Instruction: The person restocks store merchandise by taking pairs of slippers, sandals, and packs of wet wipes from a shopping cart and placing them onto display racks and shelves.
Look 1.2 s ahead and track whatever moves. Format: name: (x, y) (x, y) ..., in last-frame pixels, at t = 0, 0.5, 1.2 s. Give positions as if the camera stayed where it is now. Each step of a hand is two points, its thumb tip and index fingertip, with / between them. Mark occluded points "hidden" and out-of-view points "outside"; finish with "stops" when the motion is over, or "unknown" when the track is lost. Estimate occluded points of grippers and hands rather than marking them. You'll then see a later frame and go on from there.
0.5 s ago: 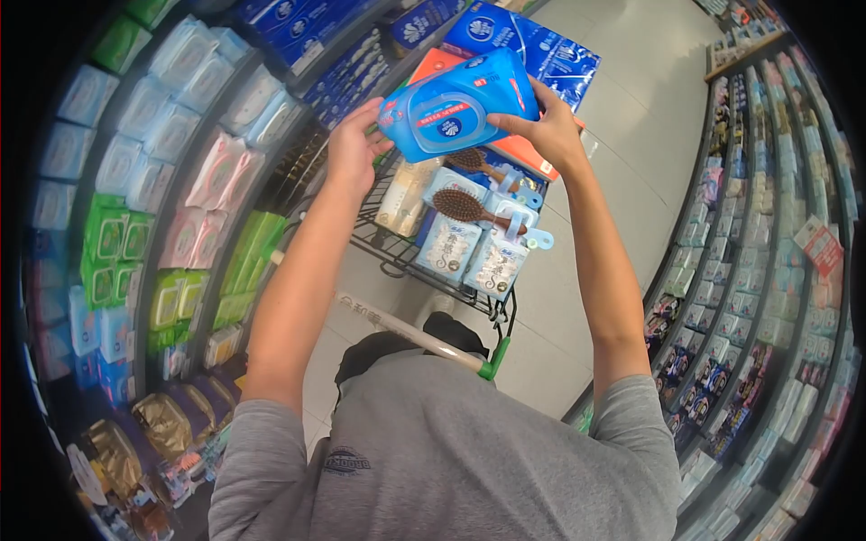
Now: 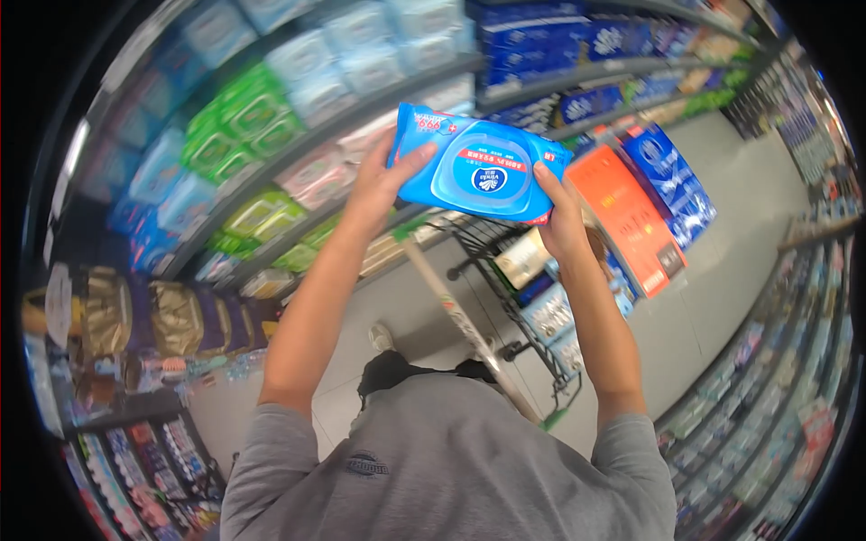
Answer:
blue pack of wet wipes: (479, 165) (159, 230) (108, 257)
left hand: (428, 150)/(419, 127) (146, 255)/(159, 235) (91, 259)/(94, 247)
right hand: (539, 166)/(527, 159) (172, 246)/(181, 190) (106, 262)/(114, 225)

